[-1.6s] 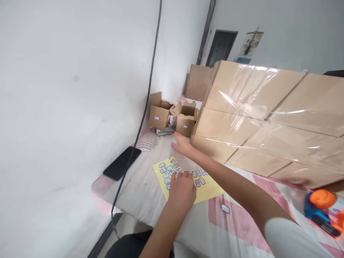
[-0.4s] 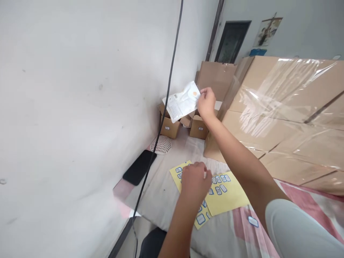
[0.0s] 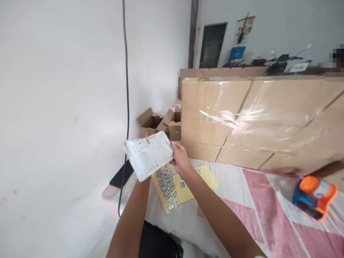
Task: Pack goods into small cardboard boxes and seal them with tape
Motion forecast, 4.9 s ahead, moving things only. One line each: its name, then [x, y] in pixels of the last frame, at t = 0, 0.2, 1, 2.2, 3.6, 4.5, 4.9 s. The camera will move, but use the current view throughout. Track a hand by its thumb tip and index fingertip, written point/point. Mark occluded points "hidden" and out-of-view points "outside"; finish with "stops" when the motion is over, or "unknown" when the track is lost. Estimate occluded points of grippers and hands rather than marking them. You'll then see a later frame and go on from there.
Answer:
white printed pouches: [149, 154] [164, 179] [295, 216] outside [231, 197] [223, 193] [223, 193]
small cardboard box: [173, 126] [173, 126] [218, 193] [238, 196] [238, 196] [230, 194] [231, 200]
right hand: [171, 139]/[171, 147] [187, 151]/[184, 163] [341, 221]/[320, 218] [342, 241]/outside [288, 226]/[286, 224] [274, 221]/[262, 203] [261, 188]/[255, 170]

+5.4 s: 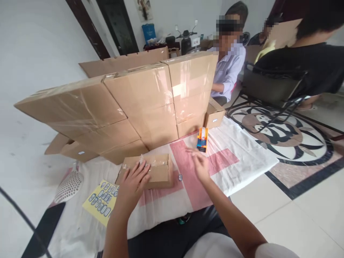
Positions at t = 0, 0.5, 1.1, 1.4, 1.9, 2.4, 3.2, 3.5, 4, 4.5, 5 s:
small cardboard box: [147, 171] [153, 163] [153, 164] [153, 164] [153, 164] [153, 164] [153, 164] [153, 164] [153, 164] [153, 163] [155, 161]
orange and blue tape dispenser: [203, 139] [198, 142] [216, 159] [218, 160] [213, 166] [207, 141] [200, 142] stops
yellow sticker sheet: hidden [133, 195] [133, 195] [133, 195] [133, 195] [133, 195] [133, 195] [133, 195] [133, 195] [133, 195] [136, 185]
left hand: [148, 177]/[150, 166] [165, 168]/[162, 162] [213, 171]/[211, 178] [216, 177]/[210, 177] [211, 181]/[211, 190] [183, 171]/[185, 175] [164, 174]/[164, 169] [156, 177]/[149, 169] [153, 180]/[149, 172] [168, 173]/[166, 160] [138, 191]/[135, 187]
right hand: [194, 151]/[187, 150] [202, 139]/[202, 146] [221, 162]/[219, 166] [225, 160]/[223, 166] [223, 153]/[216, 163] [210, 138]/[210, 147] [163, 164]/[163, 170] [157, 155]/[157, 160] [161, 147]/[163, 150] [160, 150]/[160, 153] [178, 153]/[179, 153]

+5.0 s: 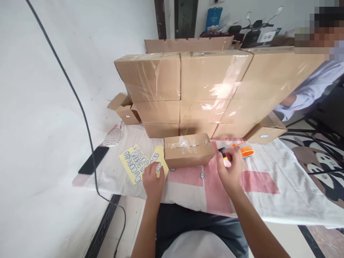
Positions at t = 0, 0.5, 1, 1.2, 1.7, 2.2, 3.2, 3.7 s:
yellow sticker sheet: [159, 162] [148, 163] [151, 183] [156, 179] [156, 181] [144, 175] [137, 185] [137, 185]
small white label: hidden hidden hidden hidden [140, 188] [134, 187] [211, 165] [210, 155]
left hand: [163, 167]/[161, 163] [143, 168]/[144, 171] [141, 193]/[133, 189] [148, 192]/[144, 187] [139, 191]/[143, 186] [131, 191]/[130, 187] [183, 171]/[179, 160] [174, 160]/[176, 151]
right hand: [217, 153]/[219, 153] [190, 189]/[190, 191] [148, 189]/[145, 185] [150, 192]/[145, 188] [151, 191]/[146, 190] [151, 176]/[152, 165] [213, 164]/[211, 167] [211, 154]/[210, 156]

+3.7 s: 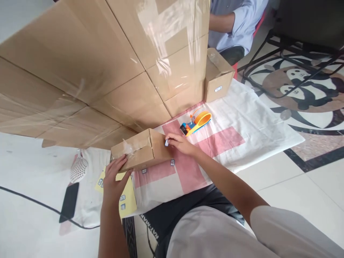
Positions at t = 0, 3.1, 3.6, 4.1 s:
small cardboard box: [141, 150] [137, 160] [151, 157] [288, 134]
small white label: [167, 143] [166, 167] hidden hidden
right hand: [167, 141]/[167, 143] [164, 181]/[161, 143] [178, 186]/[195, 136] [273, 154]/outside

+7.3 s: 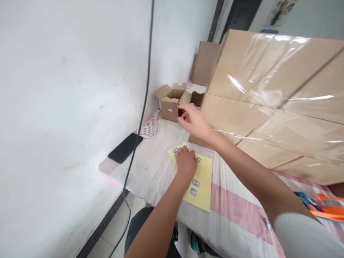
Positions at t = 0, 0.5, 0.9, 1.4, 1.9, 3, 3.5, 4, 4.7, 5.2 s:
small cardboard box: [172, 104] [169, 88] [268, 197] [278, 186] [278, 186] [278, 186] [278, 186] [278, 186] [313, 213] [317, 222]
purple tissue pack: hidden hidden [167, 100] [167, 100] [164, 97] [295, 195] [283, 168] [296, 187] [318, 219] [318, 219]
left hand: [198, 157]/[194, 157] [187, 150]/[190, 150] [188, 151]/[186, 148] [180, 147]/[183, 145] [195, 165]/[195, 165] unknown
right hand: [183, 117]/[180, 107] [167, 103]/[172, 103] [315, 239]/[292, 222] [202, 124]/[198, 121] [157, 101]/[162, 99] outside/[276, 175] [301, 189]/[291, 167] unknown

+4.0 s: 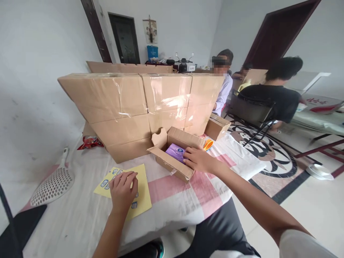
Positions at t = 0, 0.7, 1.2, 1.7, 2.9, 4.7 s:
small cardboard box: [176, 154] [181, 161] [189, 162] [193, 161] [198, 153] [198, 153]
orange and blue tape dispenser: [207, 145] [207, 145] [207, 145] [207, 145] [217, 145] [227, 149]
purple tissue pack: [176, 152] [187, 161] [187, 161] hidden hidden hidden
left hand: [132, 177]/[136, 175] [145, 167]/[144, 155] unknown

